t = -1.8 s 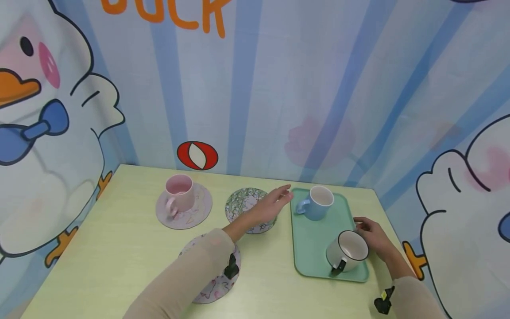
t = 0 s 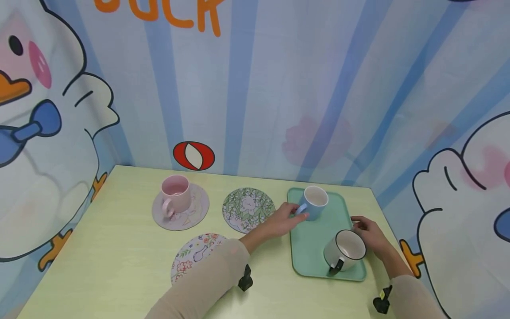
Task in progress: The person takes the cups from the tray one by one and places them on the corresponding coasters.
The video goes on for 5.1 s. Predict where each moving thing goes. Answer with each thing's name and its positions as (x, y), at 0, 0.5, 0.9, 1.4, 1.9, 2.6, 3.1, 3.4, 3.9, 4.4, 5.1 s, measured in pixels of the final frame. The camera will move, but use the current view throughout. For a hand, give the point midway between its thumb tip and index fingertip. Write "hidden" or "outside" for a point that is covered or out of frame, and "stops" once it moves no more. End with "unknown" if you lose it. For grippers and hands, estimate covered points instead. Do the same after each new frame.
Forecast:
blue mug: (314, 203) (309, 208) (308, 210) (308, 209) (313, 207) (310, 204) (305, 202) (300, 198) (290, 195) (278, 192) (261, 188)
left hand: (301, 211) (296, 218) (298, 217) (297, 215) (300, 212) (295, 209) (289, 206) (285, 203) (276, 200) (266, 197) (254, 194)

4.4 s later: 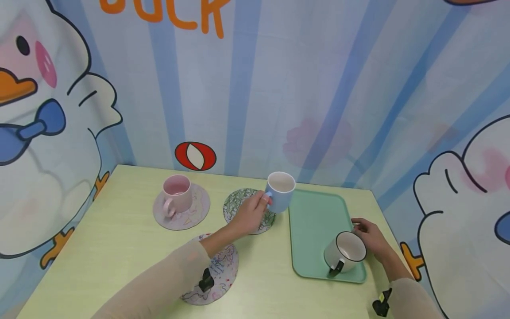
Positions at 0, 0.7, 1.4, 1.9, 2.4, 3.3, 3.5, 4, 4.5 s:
blue mug: (279, 192) (262, 189) (256, 193) (257, 195) stops
left hand: (267, 197) (255, 194) (250, 196) (253, 201) (253, 203) (255, 208) (255, 209) (253, 206) (250, 201)

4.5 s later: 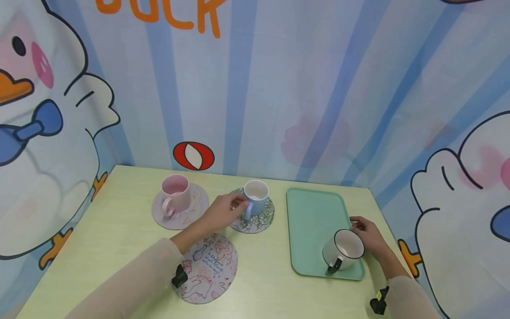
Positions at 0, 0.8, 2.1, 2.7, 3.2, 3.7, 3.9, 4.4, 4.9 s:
left hand: (248, 200) (253, 193) (275, 200) (285, 209) (292, 218) (298, 226) (302, 228) (310, 237) (319, 248)

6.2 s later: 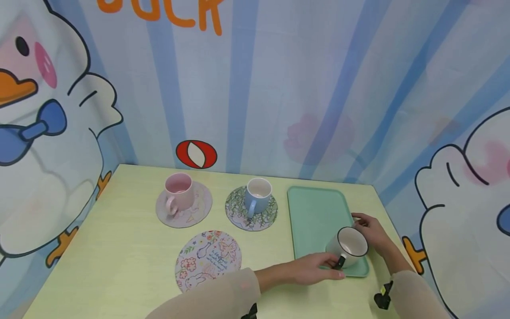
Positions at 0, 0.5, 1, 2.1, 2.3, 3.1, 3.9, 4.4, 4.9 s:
white mug with black rim and handle: (347, 247) (345, 249) (340, 252) (338, 251) (338, 248) (316, 240) (293, 234) (275, 234) (256, 235)
left hand: (335, 260) (328, 255) (320, 248) (318, 247) (317, 244) (297, 234) (275, 228) (257, 227) (237, 224)

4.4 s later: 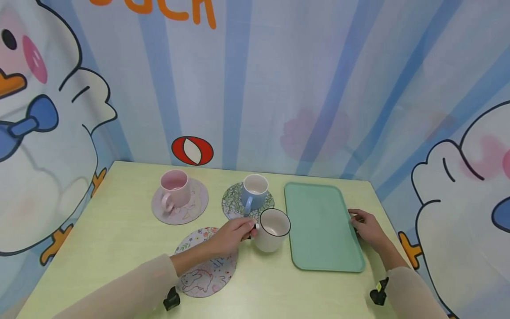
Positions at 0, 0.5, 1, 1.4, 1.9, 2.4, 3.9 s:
white mug with black rim and handle: (272, 230) (253, 232) (230, 224) (222, 227) (214, 234) (208, 239) (208, 243)
left hand: (254, 223) (234, 221) (212, 216) (204, 219) (196, 222) (190, 226) (192, 244)

